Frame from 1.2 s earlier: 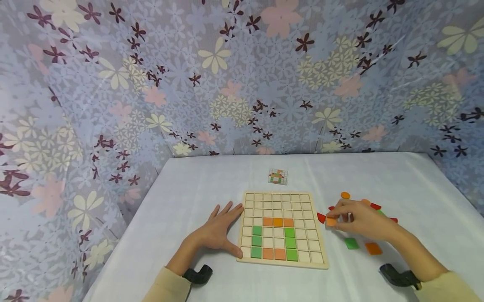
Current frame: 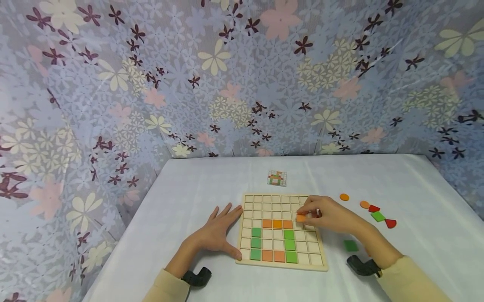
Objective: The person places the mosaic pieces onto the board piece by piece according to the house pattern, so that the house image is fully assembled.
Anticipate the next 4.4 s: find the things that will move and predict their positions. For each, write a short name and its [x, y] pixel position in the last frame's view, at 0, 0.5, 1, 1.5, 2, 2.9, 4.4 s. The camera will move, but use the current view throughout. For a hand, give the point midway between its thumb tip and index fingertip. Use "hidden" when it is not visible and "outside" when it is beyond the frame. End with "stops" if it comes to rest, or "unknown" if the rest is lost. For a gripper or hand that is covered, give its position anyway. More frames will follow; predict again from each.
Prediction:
light orange square tile: [301, 218] [293, 220] [285, 219] [280, 220] [272, 219] [261, 220] [257, 224]
right hand: [304, 218] [296, 219] [288, 218] [284, 218] [276, 217] [264, 219] [266, 220]

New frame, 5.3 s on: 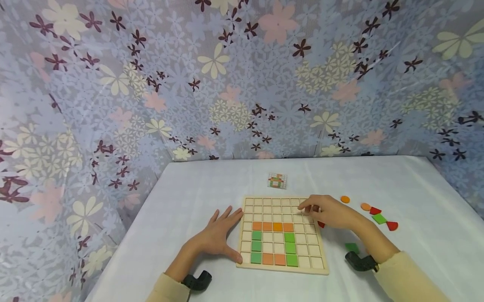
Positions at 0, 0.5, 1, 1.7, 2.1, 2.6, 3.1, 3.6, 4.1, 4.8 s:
red quarter-circle tile: [321, 225] [321, 225] [320, 221] [321, 219] [322, 219] [323, 219] [316, 219] [309, 220] [303, 222] [299, 226]
right hand: [308, 210] [324, 219] [325, 218] [324, 217] [327, 218] [327, 219] [320, 220] [313, 220] [306, 222] [301, 226]

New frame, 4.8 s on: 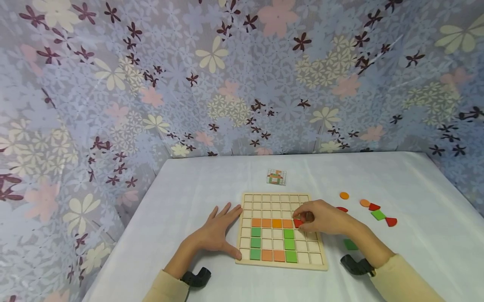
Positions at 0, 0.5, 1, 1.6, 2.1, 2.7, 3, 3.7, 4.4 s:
red quarter-circle tile: [342, 210] [342, 210] [342, 210] [342, 210] [340, 208] [342, 209] [342, 208] [324, 205] [306, 207]
right hand: [301, 223] [304, 216] [318, 206] [333, 202] [340, 209] [344, 210] [344, 210] [329, 204] [310, 206]

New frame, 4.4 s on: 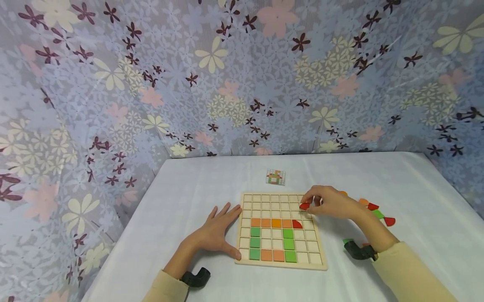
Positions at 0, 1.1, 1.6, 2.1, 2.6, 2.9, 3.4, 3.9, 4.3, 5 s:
red quarter-circle tile: [305, 206] [276, 213] [266, 213] [257, 215] [249, 217] [247, 220] stops
right hand: [309, 206] [281, 212] [271, 213] [262, 215] [255, 217] [252, 219] [251, 221] [255, 218] [257, 217] [282, 206]

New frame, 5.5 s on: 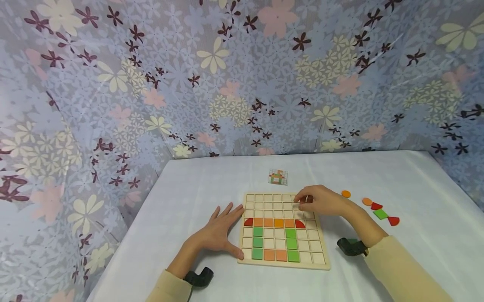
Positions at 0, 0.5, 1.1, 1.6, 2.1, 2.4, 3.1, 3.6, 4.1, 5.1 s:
lime green square tile: hidden hidden hidden hidden hidden [378, 212] [380, 215] [370, 212] [352, 210] [325, 205]
right hand: [302, 204] [314, 204] [332, 202] [347, 204] [367, 208] [377, 210] [381, 214] [371, 212] [355, 210] [327, 205]

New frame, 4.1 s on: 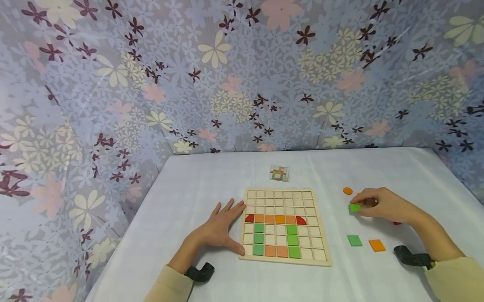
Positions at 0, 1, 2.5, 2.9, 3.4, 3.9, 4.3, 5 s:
lime green square tile: [355, 207] [327, 202] [286, 203] [283, 206] [279, 210] stops
right hand: [358, 207] [329, 202] [289, 202] [286, 205] [282, 211] [287, 202] [302, 194] [326, 201]

